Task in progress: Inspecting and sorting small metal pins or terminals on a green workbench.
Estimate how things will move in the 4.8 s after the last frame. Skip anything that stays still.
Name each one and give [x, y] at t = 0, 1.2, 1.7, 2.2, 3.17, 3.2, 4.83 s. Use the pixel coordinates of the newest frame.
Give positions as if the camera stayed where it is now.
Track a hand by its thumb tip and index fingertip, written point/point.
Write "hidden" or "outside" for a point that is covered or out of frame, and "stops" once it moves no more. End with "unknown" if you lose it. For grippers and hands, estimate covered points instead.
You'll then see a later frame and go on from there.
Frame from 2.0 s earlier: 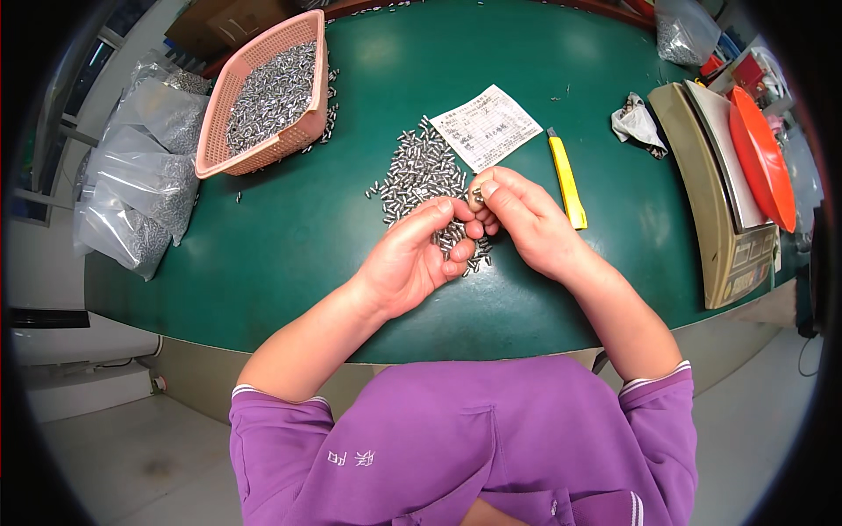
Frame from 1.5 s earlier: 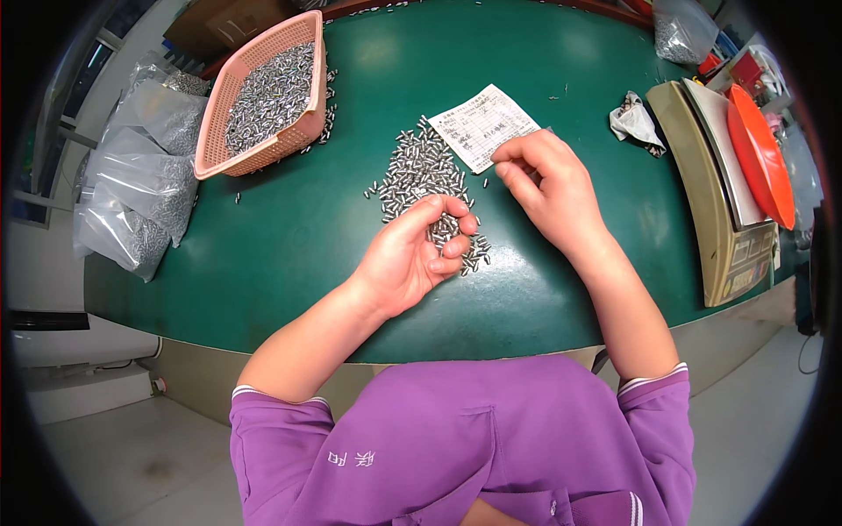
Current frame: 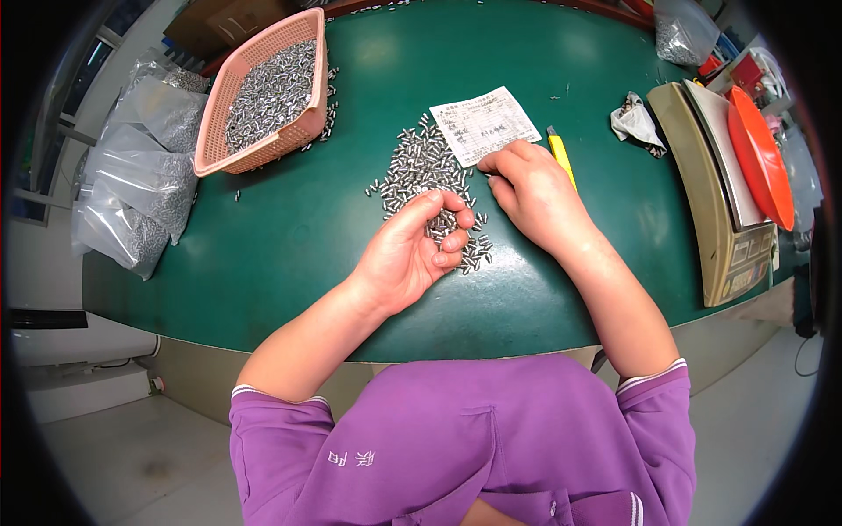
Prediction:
small metal pin: [487, 180] [487, 180] [494, 183] [491, 182] [465, 203] [465, 203] hidden
right hand: [501, 181]/[491, 166] [500, 183]/[490, 168] [503, 186]/[501, 173] [500, 183]/[500, 175] [467, 207]/[461, 203] [467, 208]/[461, 204] [504, 198]/[493, 188]

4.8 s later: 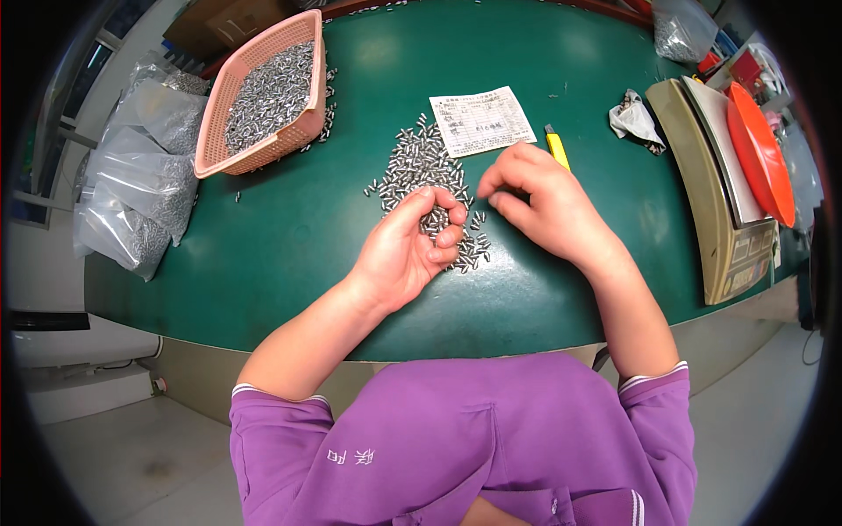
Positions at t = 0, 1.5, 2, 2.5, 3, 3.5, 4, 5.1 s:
small metal pin: hidden [479, 219] [484, 221] [492, 223] [472, 202] [467, 200] [468, 203] hidden
right hand: [503, 197]/[493, 187] [494, 228]/[483, 213] [504, 226]/[498, 211] [505, 227]/[506, 217] [477, 201]/[465, 211] [471, 205]/[459, 205] [471, 208]/[463, 205] [495, 212]/[498, 203]

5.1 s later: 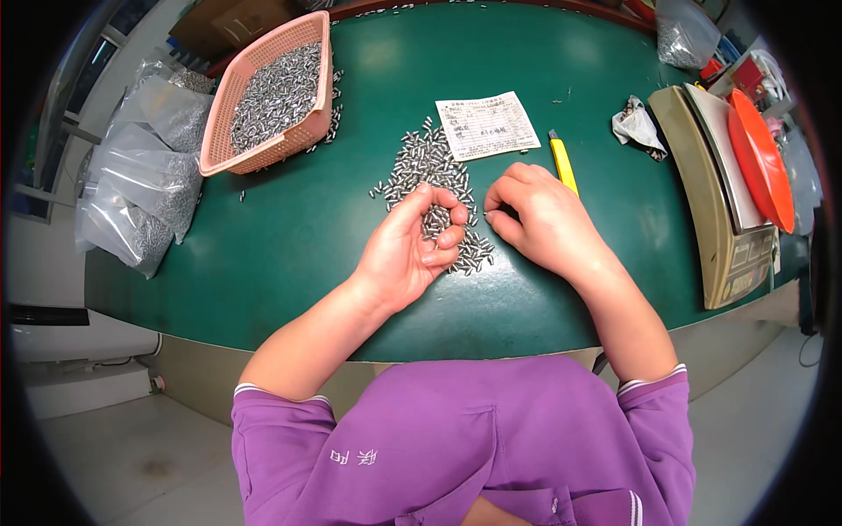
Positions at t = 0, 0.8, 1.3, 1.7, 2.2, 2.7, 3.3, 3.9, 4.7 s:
right hand: [498, 216]/[501, 207] [489, 220]/[493, 211] [494, 217]/[495, 212] [494, 220]/[494, 213] [489, 225]/[491, 218] [492, 226]/[493, 214] [484, 198]/[482, 204] [473, 202]/[468, 203] [478, 197]/[465, 207]

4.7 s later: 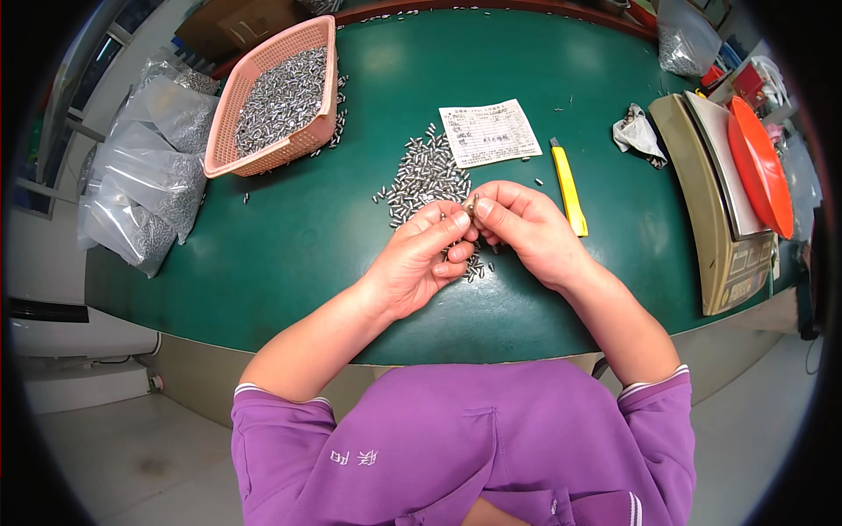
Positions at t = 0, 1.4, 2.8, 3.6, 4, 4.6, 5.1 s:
small metal pin: [525, 159] [525, 159] [523, 160] [478, 223] [475, 220] stops
left hand: [460, 212]/[463, 217] [431, 191]/[453, 210] [433, 191]/[456, 208] [471, 222]/[475, 228] [475, 227]/[475, 229] [459, 212]/[462, 221] [456, 215]/[470, 225]
right hand: [480, 204]/[467, 214] [557, 156]/[556, 139] [535, 163]/[536, 158] [487, 229]/[488, 212] [489, 235]/[484, 218] [479, 227]/[473, 198] [480, 226]/[474, 210]

